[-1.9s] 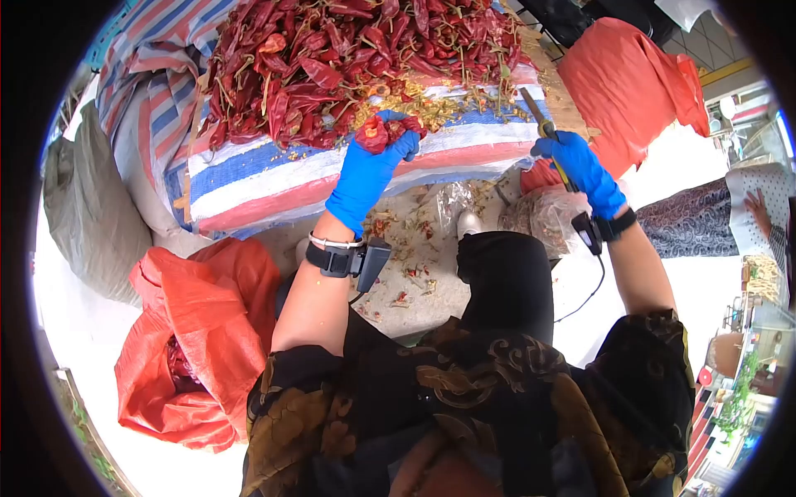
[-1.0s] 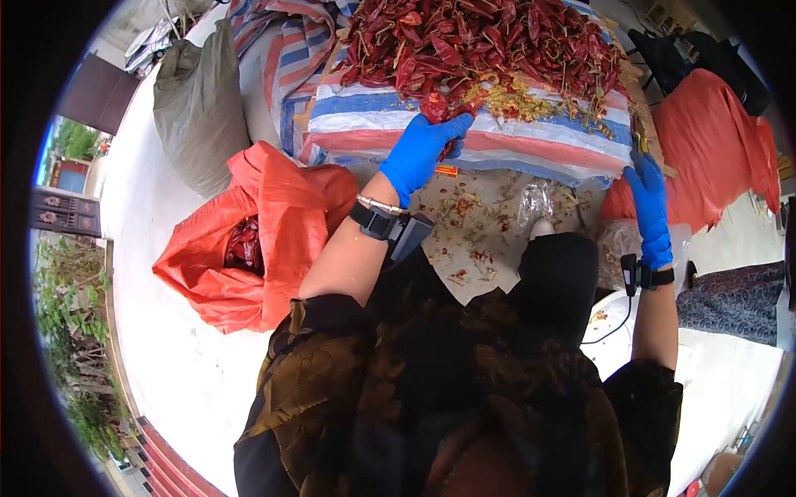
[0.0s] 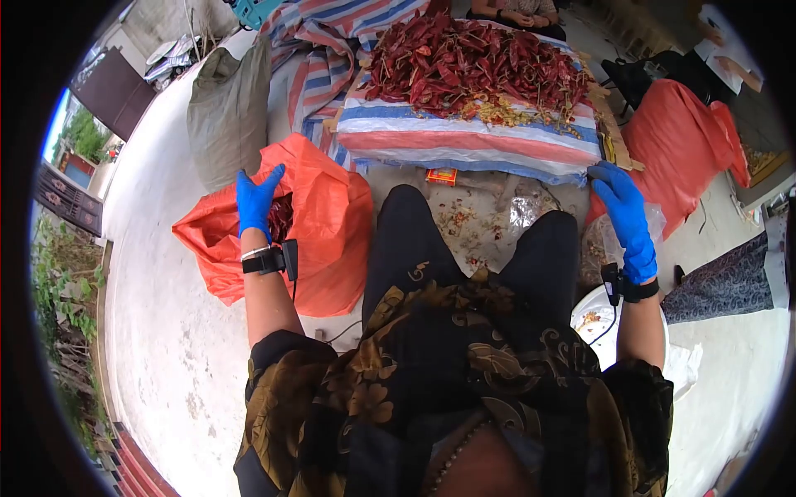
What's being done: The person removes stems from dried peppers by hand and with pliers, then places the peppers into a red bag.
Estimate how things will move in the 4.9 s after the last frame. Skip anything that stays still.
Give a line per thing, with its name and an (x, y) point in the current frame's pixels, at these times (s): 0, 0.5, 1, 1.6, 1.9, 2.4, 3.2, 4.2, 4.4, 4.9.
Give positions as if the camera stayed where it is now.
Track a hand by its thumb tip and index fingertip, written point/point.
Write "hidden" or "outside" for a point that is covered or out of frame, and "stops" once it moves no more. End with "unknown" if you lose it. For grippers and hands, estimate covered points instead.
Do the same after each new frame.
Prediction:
dried red pepper: hidden hidden hidden hidden (467, 88) (481, 94) (488, 107) (499, 108) (476, 104) (435, 91)
left hand: (282, 169)/(246, 168) (415, 73)/(401, 66) (433, 96)/(416, 85) (442, 80)/(436, 76) (466, 88)/(462, 83) (484, 95)/(482, 87) (487, 113)/(488, 106) (493, 112)/(493, 111) (482, 106)/(482, 105) (447, 90)/(443, 86)
right hand: (598, 186)/(595, 172) (527, 145)/(522, 132) (492, 125)/(488, 120) (485, 114)/(479, 110) (485, 100)/(488, 86) (496, 100)/(495, 98) (494, 99)/(493, 101) (511, 99)/(506, 102) (548, 96)/(547, 95) (484, 113)/(476, 95)

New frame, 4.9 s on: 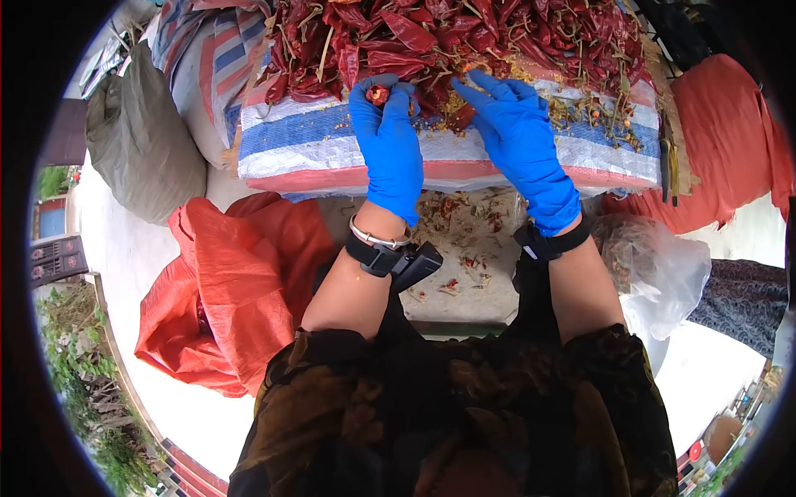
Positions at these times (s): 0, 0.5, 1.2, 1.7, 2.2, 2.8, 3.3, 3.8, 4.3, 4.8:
dried red pepper: (378, 96) (349, 102) (362, 102) (465, 116) (482, 142) (476, 141) (469, 139) (334, 112) (344, 108) (419, 110)
dried red pepper: hidden hidden hidden (481, 99) (505, 123) (507, 120) (497, 132) (342, 98) (353, 88) (442, 99)
dried red pepper: hidden hidden hidden hidden hidden hidden hidden hidden (416, 77) (463, 98)
left hand: (405, 91)/(396, 80) (377, 89)/(367, 81) (390, 90)/(379, 83) (478, 119)/(476, 82) (508, 142)/(502, 112) (511, 145)/(507, 116) (513, 156)/(502, 135) (365, 77)/(367, 88) (376, 78)/(378, 78) (456, 111)/(440, 88)
right hand: (488, 119)/(472, 84) (495, 90)/(497, 63) (499, 83)/(505, 76) (509, 100)/(506, 83) (521, 102)/(511, 98) (523, 96)/(507, 92) (625, 94)/(619, 82) (454, 111)/(453, 84) (459, 102)/(461, 94) (480, 94)/(484, 86)

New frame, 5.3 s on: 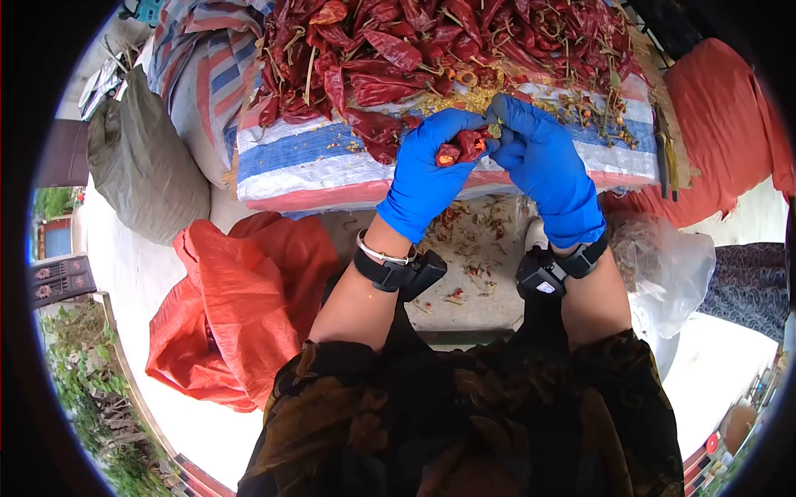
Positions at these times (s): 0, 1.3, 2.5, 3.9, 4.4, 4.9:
yellow and black pliers: (665, 154) (668, 153) outside outside outside outside
dried red pepper: (446, 155) (431, 196) outside (438, 475) (444, 486) (452, 492)
dried red pepper: (470, 145) (455, 177) outside (462, 472) (464, 482) (474, 488)
dried red pepper: (486, 133) (480, 172) outside (453, 469) (444, 450) (433, 429)
left hand: (487, 151)/(479, 122) (493, 194)/(471, 162) outside (457, 455)/(494, 481) (471, 461)/(503, 487) (478, 470)/(508, 495)
right hand: (510, 104)/(495, 111) (671, 155)/(673, 157) outside outside outside outside

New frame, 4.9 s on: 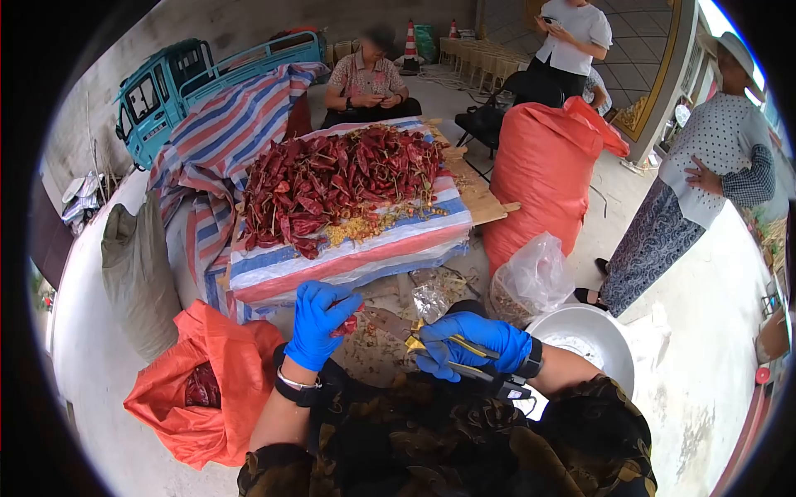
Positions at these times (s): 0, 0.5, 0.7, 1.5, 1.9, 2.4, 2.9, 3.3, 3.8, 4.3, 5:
yellow and black pliers: (423, 340) (443, 330) (421, 326) (414, 322) (415, 330) (423, 326) (417, 320) (420, 325) (421, 319) (460, 243) hidden
dried red pepper: (338, 329) (297, 299) (313, 305) (341, 323) (329, 320) (313, 310) (330, 321) (328, 323) (314, 313) (204, 334) (169, 382)
dried red pepper: (350, 324) (304, 290) (324, 294) (352, 317) (344, 316) (327, 303) (343, 313) (342, 316) (327, 304) (205, 322) (169, 377)
dried red pepper: (322, 288) (317, 280) (339, 285) (359, 308) (360, 315) (345, 298) (355, 304) (357, 310) (347, 301) hidden hidden
left hand: (350, 317)/(360, 304) (319, 287)/(315, 276) (340, 294)/(338, 281) (343, 316)/(353, 298) (351, 319)/(353, 303) (340, 302)/(337, 289) (340, 316)/(347, 297) (350, 317)/(350, 300) (342, 302)/(339, 291) (221, 317)/(225, 318) (177, 369)/(176, 374)
right hand: (430, 331)/(443, 360) (453, 334)/(457, 362) (435, 342)/(422, 349) (424, 340)/(430, 324) (424, 347)/(433, 344) (439, 347)/(432, 324) (429, 341)/(432, 320) (429, 340)/(435, 322) (429, 335)/(430, 307) (449, 246)/(451, 253) (461, 201)/(455, 197)

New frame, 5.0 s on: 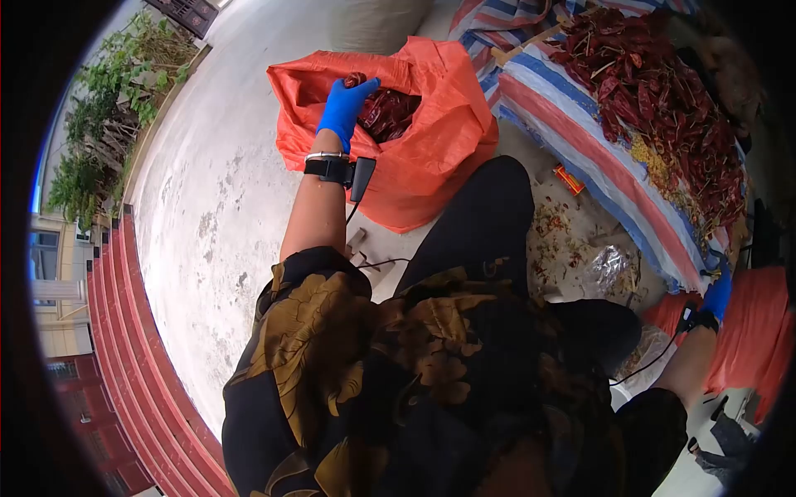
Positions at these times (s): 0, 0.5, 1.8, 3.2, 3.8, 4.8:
broad dried red pepper: hidden hidden hidden hidden (622, 109) (662, 157)
left hand: (376, 78)/(368, 82) (345, 164)/(329, 168) (454, 98)/(449, 89) (394, 15)/(384, 18) (622, 86)/(624, 90) (666, 168)/(673, 157)
right hand: (715, 269)/(716, 258) (696, 291)/(698, 277) (705, 321)/(703, 306) (667, 220)/(665, 213) (614, 127)/(626, 118) (691, 193)/(682, 184)

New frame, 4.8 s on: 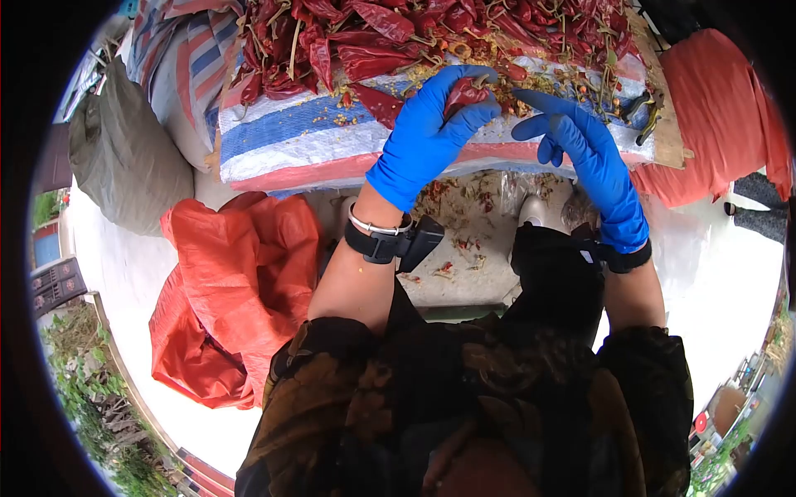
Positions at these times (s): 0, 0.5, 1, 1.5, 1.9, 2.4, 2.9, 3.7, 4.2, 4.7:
yellow and black pliers: (645, 112) (645, 112) (645, 112) (648, 109) (656, 119) (656, 111) (655, 97) (521, 85) (565, 95) (500, 157)
broad dried red pepper: (464, 96) (457, 92) (456, 93) (458, 99) (459, 93) (575, 271) (565, 296) (467, 120) (448, 118) (400, 104)
left hand: (485, 108)/(485, 73) (485, 105)/(482, 78) (480, 102)/(476, 71) (474, 107)/(469, 79) (487, 107)/(482, 89) (584, 300)/(594, 270) (568, 334)/(583, 319) (500, 136)/(487, 116) (474, 124)/(467, 112) (365, 74)/(408, 85)
right hand: (562, 114)/(534, 96) (677, 103)/(641, 79) (780, 204)/(756, 151) (637, 120)/(654, 118) (659, 139)/(661, 136) (713, 128)/(711, 127) (671, 104)/(672, 97) (554, 151)/(564, 98) (548, 154)/(541, 131) (508, 204)/(489, 165)

